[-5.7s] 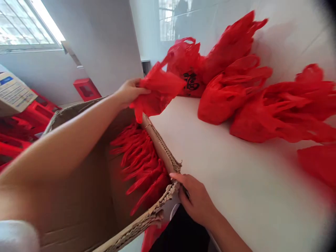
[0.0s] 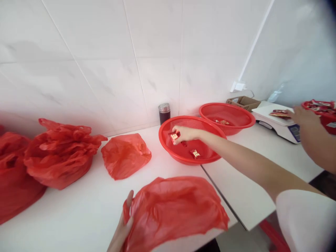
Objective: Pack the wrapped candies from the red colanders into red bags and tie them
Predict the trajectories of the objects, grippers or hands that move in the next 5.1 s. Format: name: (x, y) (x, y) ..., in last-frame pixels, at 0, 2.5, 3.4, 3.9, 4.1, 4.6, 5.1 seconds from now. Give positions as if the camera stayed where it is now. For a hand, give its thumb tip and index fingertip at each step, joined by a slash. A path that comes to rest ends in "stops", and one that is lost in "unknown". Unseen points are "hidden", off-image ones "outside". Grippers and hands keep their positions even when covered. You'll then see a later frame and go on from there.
red plastic bag: (173, 210) (161, 210) (139, 213) (141, 213) (148, 224) (134, 216) (138, 195)
red and yellow wrapped candy: (175, 136) (164, 201) hidden hidden hidden hidden hidden
small dark red wrapped candy: (184, 143) (184, 133) (148, 210) hidden hidden hidden hidden
left hand: (128, 212)/(130, 194) (132, 230)/(123, 203) (72, 230)/(75, 230) unknown
right hand: (175, 145)/(172, 135) (185, 141)/(179, 138) (198, 175)/(194, 184) (187, 143)/(176, 151) (172, 156)/(161, 162) (166, 220)/(155, 190) (181, 187)/(178, 192)

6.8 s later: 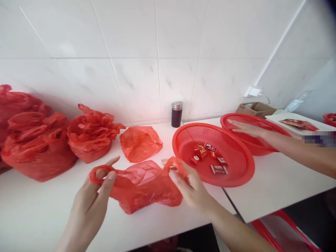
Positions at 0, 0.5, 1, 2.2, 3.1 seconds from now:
red plastic bag: (144, 187) (125, 200) (147, 181) (151, 194) (149, 189)
right hand: (172, 173)/(166, 164) (178, 133)/(179, 133) (125, 140)/(118, 133) (162, 169)/(170, 176) (162, 177)/(166, 174)

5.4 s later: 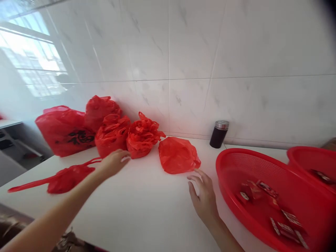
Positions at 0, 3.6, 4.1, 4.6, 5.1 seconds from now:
red plastic bag: (178, 155) (210, 214) (196, 212) (197, 214) (198, 215)
dark candy with white-patterned ends: (288, 232) (261, 184) (197, 227) stops
red and white wrapped candies: (268, 188) (268, 188) (268, 188) (259, 184) (251, 180)
left hand: (128, 159)/(130, 157) (193, 215)/(164, 180) (183, 217)/(154, 183) unknown
right hand: (192, 183)/(188, 179) (253, 193)/(249, 181) (196, 201)/(192, 193) (247, 191)/(238, 173) (243, 178)/(244, 173)

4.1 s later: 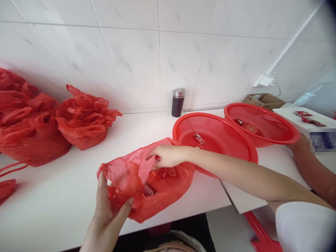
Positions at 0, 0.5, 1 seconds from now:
right hand: (151, 170)/(148, 164) (195, 146)/(190, 135) (191, 137)/(192, 133)

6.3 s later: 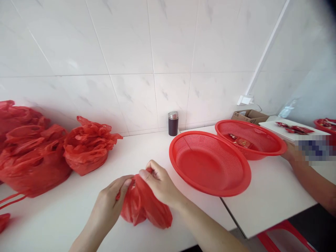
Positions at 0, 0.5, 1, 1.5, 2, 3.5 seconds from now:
red plastic bag: (145, 203) (132, 210) (140, 198) (140, 191) (138, 190) (99, 175)
left hand: (126, 181)/(131, 182) (99, 205)/(110, 202) (128, 175)/(128, 183) (129, 171)/(128, 175) (118, 175)/(120, 178) (87, 167)/(91, 165)
right hand: (144, 170)/(151, 177) (149, 170)/(151, 175) (149, 169)/(151, 172) (150, 165)/(151, 166) (152, 163)/(154, 165) (152, 166)/(156, 158)

